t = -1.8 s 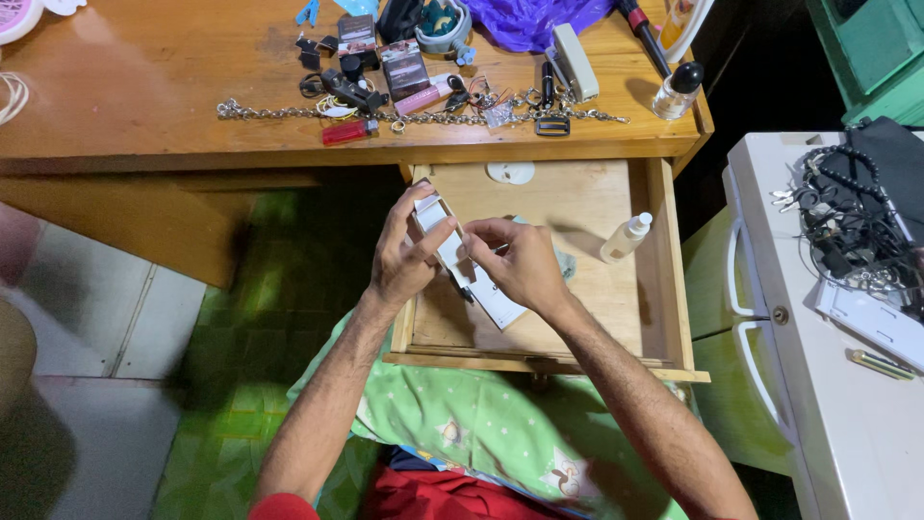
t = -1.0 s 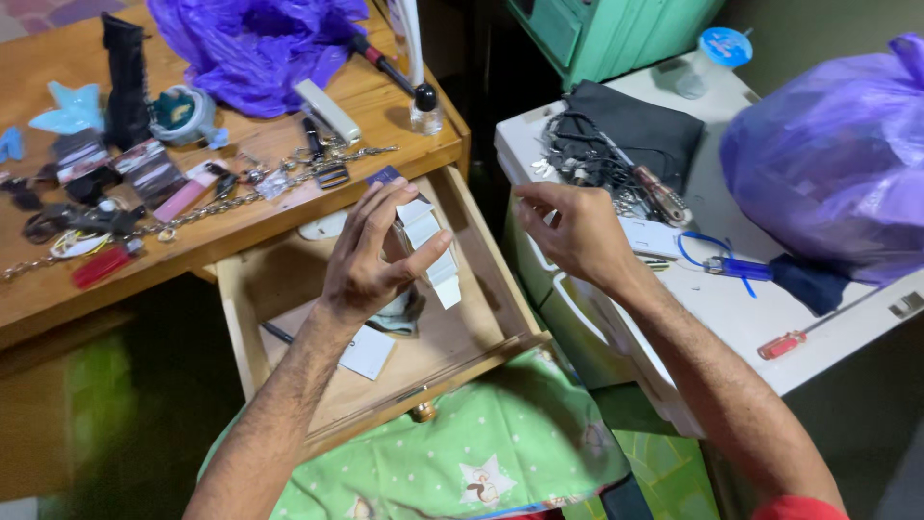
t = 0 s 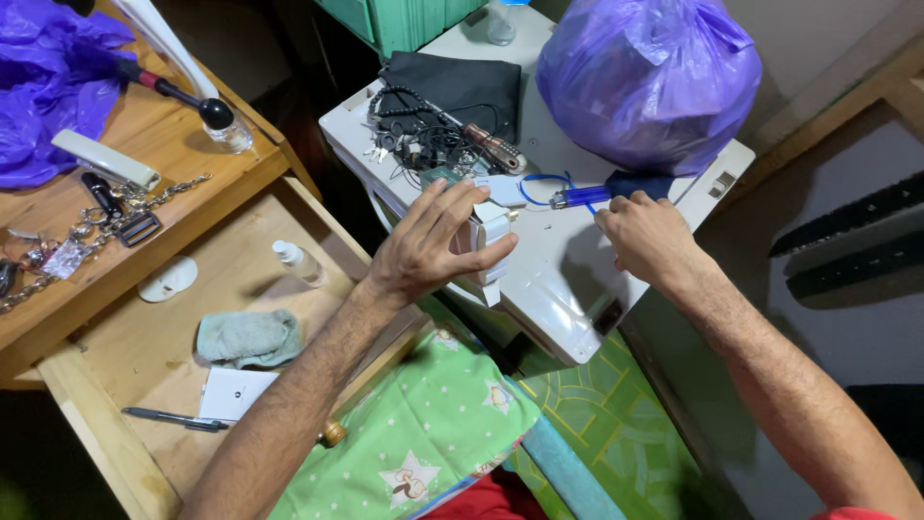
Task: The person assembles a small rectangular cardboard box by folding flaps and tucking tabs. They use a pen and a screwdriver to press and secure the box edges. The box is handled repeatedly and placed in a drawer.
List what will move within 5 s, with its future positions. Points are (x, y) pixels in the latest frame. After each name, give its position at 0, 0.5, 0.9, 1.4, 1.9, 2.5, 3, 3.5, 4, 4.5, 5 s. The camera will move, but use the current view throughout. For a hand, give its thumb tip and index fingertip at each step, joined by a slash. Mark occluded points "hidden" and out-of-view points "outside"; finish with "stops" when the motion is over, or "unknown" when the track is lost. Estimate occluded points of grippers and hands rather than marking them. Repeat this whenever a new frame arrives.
small cardboard box: (487, 238) (500, 243) (433, 249) (274, 271) (177, 304) (156, 321) (160, 321) (159, 323) (156, 333) (170, 341) (158, 348)
red-handled screwdriver: (681, 194) (658, 216) (573, 229) (340, 247) (247, 214) (212, 172) (160, 251) (188, 292) (162, 270) (157, 283) (179, 306)
left hand: (475, 237)/(511, 236) (488, 241)/(524, 239) (446, 253)/(459, 240) (287, 293)/(285, 261) (182, 304)/(181, 284) (158, 332)/(132, 296) (180, 343)/(144, 295) (169, 349)/(147, 299) (179, 351)/(156, 309) (171, 358)/(176, 310) (147, 361)/(153, 310)
right hand: (623, 258)/(610, 223) (629, 245)/(617, 233) (612, 245)/(574, 235) (373, 251)/(316, 246) (255, 218)/(215, 208) (220, 131)/(226, 105) (191, 249)/(183, 214) (213, 294)/(187, 278) (183, 277)/(171, 248) (179, 291)/(158, 264) (216, 299)/(177, 295)

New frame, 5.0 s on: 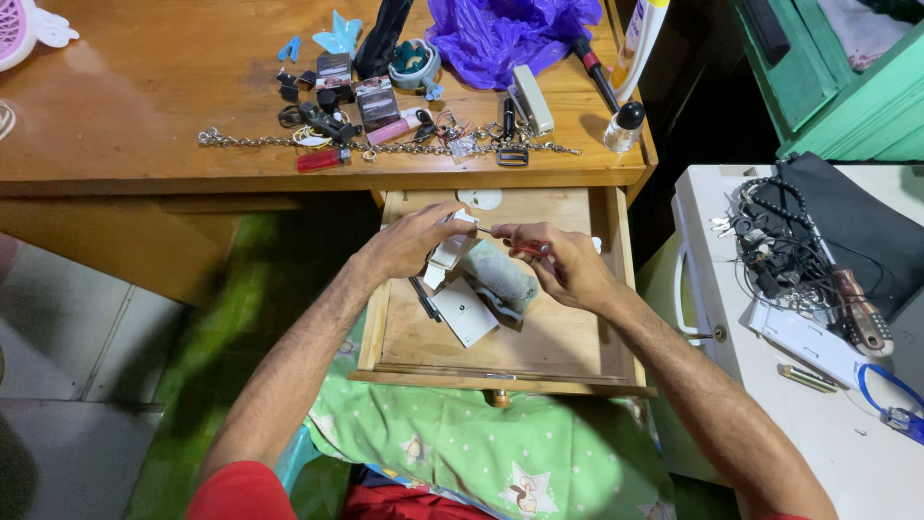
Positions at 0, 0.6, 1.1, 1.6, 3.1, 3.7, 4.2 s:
small cardboard box: (450, 250) (448, 254) (459, 261) (465, 255) stops
red-handled screwdriver: (514, 244) (502, 246) (505, 242) (509, 244) (513, 270) (508, 279) (503, 282)
left hand: (434, 252)/(472, 226) (442, 246)/(466, 209) (435, 273)/(481, 255) (463, 278)/(473, 258) (470, 286)/(486, 264) stops
right hand: (528, 254)/(519, 236) (509, 258)/(509, 237) (507, 253)/(515, 229) (514, 252)/(523, 230) (530, 277)/(512, 259) (525, 283)/(505, 268) (516, 295)/(495, 278)

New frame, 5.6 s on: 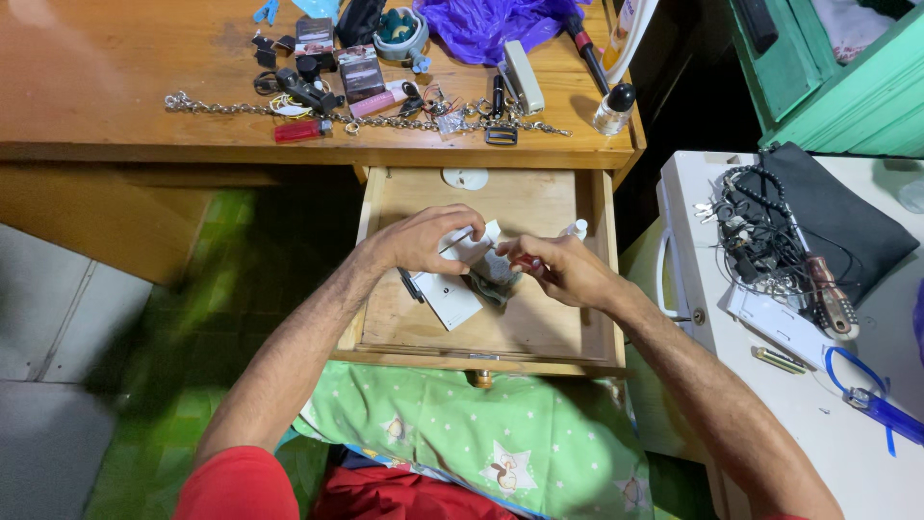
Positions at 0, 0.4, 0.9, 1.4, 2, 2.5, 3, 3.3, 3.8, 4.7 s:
red-handled screwdriver: (517, 259) (504, 266) (506, 260) (509, 259) (540, 219) (531, 229) (517, 232) (514, 234) (511, 234) (517, 250)
left hand: (461, 271)/(477, 239) (463, 274)/(476, 240) (464, 273)/(476, 237) (464, 274)/(478, 232) (469, 254)/(480, 217) (467, 258)/(479, 221) (478, 231)/(477, 219) (479, 234)/(482, 222) (477, 234)/(483, 216) (461, 265)/(478, 221)
right hand: (525, 267)/(514, 260) (527, 278)/(498, 264) (529, 275)/(496, 254) (521, 271)/(508, 259) (547, 225)/(552, 209) (539, 239)/(539, 225) (524, 244)/(520, 229) (522, 246)/(518, 230) (520, 246)/(512, 230) (529, 263)/(523, 254)

